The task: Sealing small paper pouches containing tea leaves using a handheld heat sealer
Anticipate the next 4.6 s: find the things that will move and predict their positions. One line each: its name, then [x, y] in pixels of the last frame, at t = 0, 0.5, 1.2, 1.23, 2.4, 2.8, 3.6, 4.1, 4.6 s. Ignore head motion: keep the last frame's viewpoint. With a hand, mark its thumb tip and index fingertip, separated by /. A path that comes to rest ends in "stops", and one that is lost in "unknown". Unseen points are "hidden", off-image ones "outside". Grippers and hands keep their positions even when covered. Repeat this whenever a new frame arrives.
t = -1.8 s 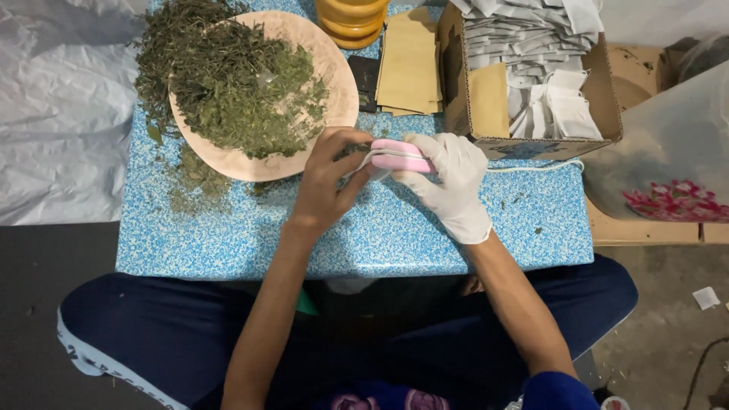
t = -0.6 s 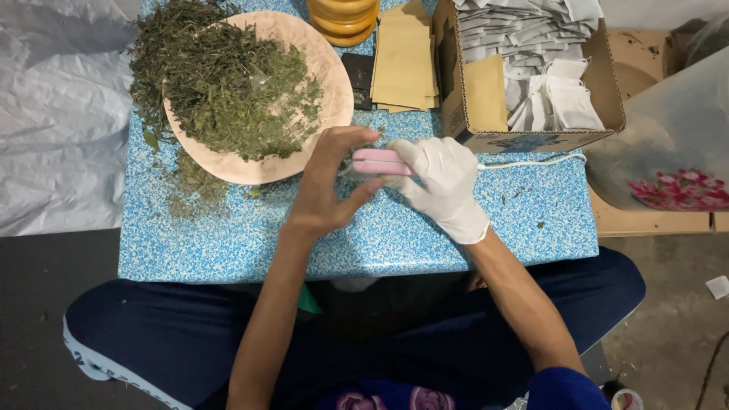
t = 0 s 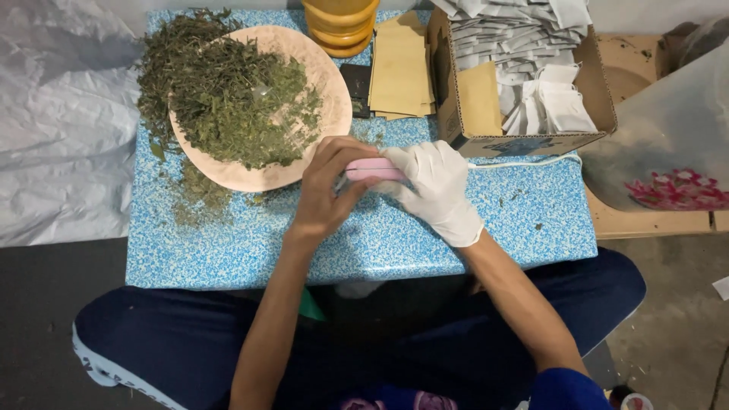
pink handheld heat sealer: [386, 170] [386, 166] [404, 153] [404, 151] [409, 145] [413, 148] [423, 152] [428, 151] [431, 150]
left hand: [380, 178]/[378, 155] [380, 173]/[377, 153] [383, 183]/[375, 153] [380, 179]/[374, 152] [369, 142]/[360, 146] [368, 148]/[359, 152] [368, 149]/[366, 153] [364, 145]/[361, 153] [358, 143]/[356, 150]
right hand: [368, 188]/[382, 146] [362, 182]/[384, 133] [379, 162]/[422, 113] [379, 161]/[421, 112] [379, 158]/[421, 119] [384, 162]/[422, 134] [391, 162]/[434, 144] [398, 157]/[440, 150] [404, 153]/[443, 155]

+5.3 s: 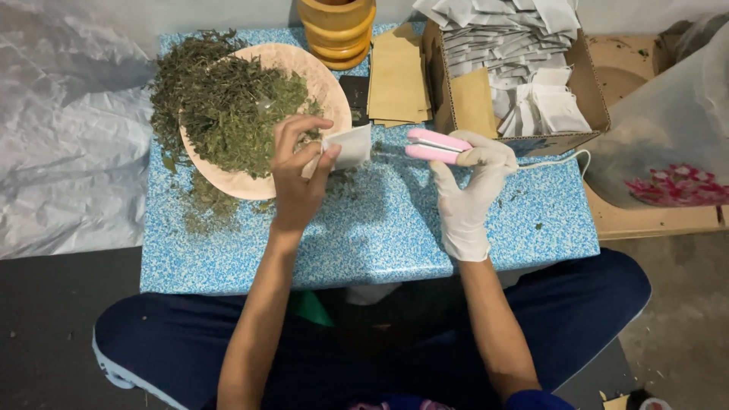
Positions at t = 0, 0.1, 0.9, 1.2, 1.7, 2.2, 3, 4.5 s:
pink handheld heat sealer: [450, 148] [449, 150] [437, 149] [419, 146] [402, 147] [399, 151] [401, 156] [407, 153]
white paper tea pouch: [347, 146] [350, 150] [367, 158] [368, 161] [371, 165] [372, 169] stops
left hand: [340, 142]/[333, 162] [343, 144]/[333, 165] [362, 152]/[351, 167] [363, 153]/[353, 168] [368, 159]/[358, 162] [367, 160]/[360, 163] [369, 159]/[364, 160] [369, 157]/[359, 167]
right hand: [430, 159]/[462, 164] [427, 161]/[461, 163] [412, 165]/[451, 162] [395, 160]/[432, 158] [377, 165]/[417, 152] [373, 164]/[416, 157] [378, 162]/[414, 161] [390, 157]/[426, 160]

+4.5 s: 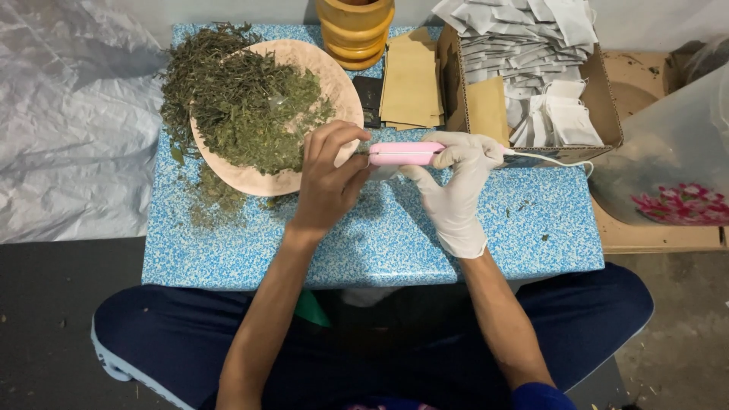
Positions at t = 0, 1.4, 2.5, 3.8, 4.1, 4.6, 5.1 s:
pink handheld heat sealer: [418, 154] [429, 148] [452, 140] [418, 147] [411, 152] stops
white paper tea pouch: [384, 170] [372, 164] [356, 151] [377, 162] [379, 166] stops
left hand: [379, 157]/[368, 166] [368, 149]/[362, 159] [348, 140]/[344, 152] [372, 151]/[358, 165] [375, 153]/[367, 159] stops
right hand: [400, 158]/[436, 162] [403, 153]/[448, 159] [427, 138]/[468, 155] [396, 167]/[423, 118] [388, 167]/[415, 123] [382, 168]/[410, 127] [384, 169]/[411, 129]

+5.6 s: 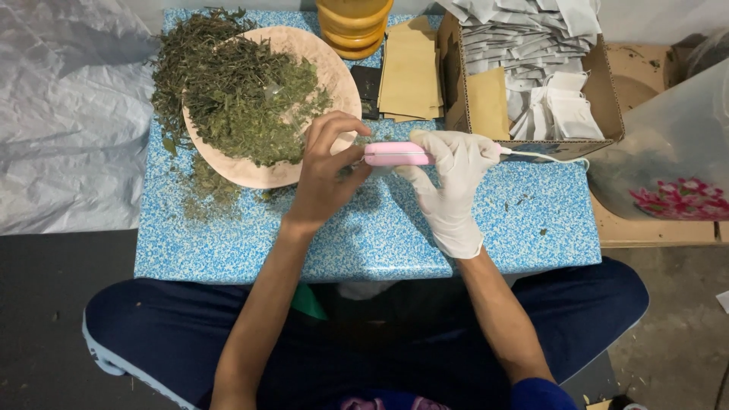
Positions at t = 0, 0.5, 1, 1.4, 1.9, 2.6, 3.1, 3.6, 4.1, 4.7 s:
pink handheld heat sealer: [411, 154] [409, 155] [410, 154] [412, 152] [420, 149] [429, 143] [445, 142] [443, 135] [431, 127] [432, 137]
white paper tea pouch: [380, 167] [380, 171] [380, 173] [378, 170] [371, 165] [365, 161] [348, 130] [357, 148] [346, 156] [344, 151]
left hand: [384, 156]/[374, 156] [384, 157]/[377, 155] [382, 156]/[377, 157] [379, 158]/[367, 164] [373, 151]/[361, 160] [367, 146]/[357, 157] [330, 127]/[346, 126] [341, 144]/[339, 126] [329, 150]/[334, 135] [326, 147]/[336, 149]
right hand: [386, 165]/[411, 135] [383, 167]/[407, 138] [387, 170]/[409, 134] [388, 169]/[412, 131] [399, 164]/[421, 131] [401, 157]/[432, 122] [414, 162]/[446, 116] [410, 147]/[448, 110] [402, 139]/[438, 108] [403, 152]/[440, 109]

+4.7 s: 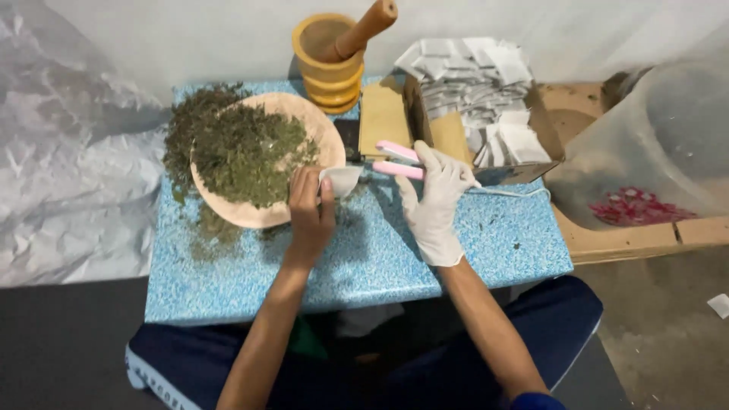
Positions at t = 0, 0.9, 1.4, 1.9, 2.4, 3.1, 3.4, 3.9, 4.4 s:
pink handheld heat sealer: [412, 163] [405, 172] [391, 170] [386, 176] [387, 176] stops
white paper tea pouch: [341, 180] [354, 173] [361, 184] [362, 192] [364, 193] [367, 196] [366, 194] [363, 193] [361, 191]
left hand: [326, 177]/[334, 180] [337, 168]/[344, 170] [346, 179]/[353, 178] [357, 179]/[359, 178] [359, 181]/[363, 177] [362, 184]/[353, 196] [359, 181]/[353, 191] [358, 181]/[351, 190] [354, 177]/[346, 189]
right hand: [390, 178]/[416, 140] [386, 194]/[410, 146] [369, 192]/[397, 142] [365, 194]/[386, 154] [367, 194]/[385, 157] [370, 189]/[387, 155] stops

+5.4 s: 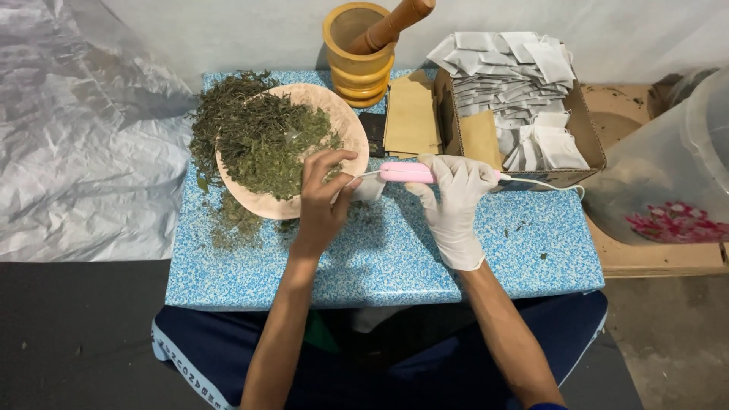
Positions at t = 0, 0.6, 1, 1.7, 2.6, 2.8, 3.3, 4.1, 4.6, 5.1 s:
pink handheld heat sealer: [420, 173] [423, 171] [425, 171] [460, 165] [423, 171] [417, 174] [412, 178] [410, 183] [407, 187] [390, 194]
white paper tea pouch: [368, 187] [366, 186] [367, 185] [363, 175] [373, 186] [378, 190] [383, 196] [383, 198] [380, 199] [368, 209]
left hand: [360, 173]/[358, 188] [357, 172]/[355, 186] [356, 173]/[356, 187] [350, 169]/[347, 184] [363, 175]/[361, 190] [370, 181]/[370, 189] [376, 185]/[377, 190] [377, 187]/[376, 189] [378, 190]/[371, 176] [385, 203]/[376, 198]
right hand: [399, 190]/[420, 151] [401, 186]/[423, 150] [403, 186]/[425, 150] [438, 179]/[459, 144] [403, 188]/[425, 145] [399, 193]/[418, 150] [391, 193]/[413, 151] [388, 197]/[408, 157] [387, 200]/[405, 166] [372, 209]/[384, 178]

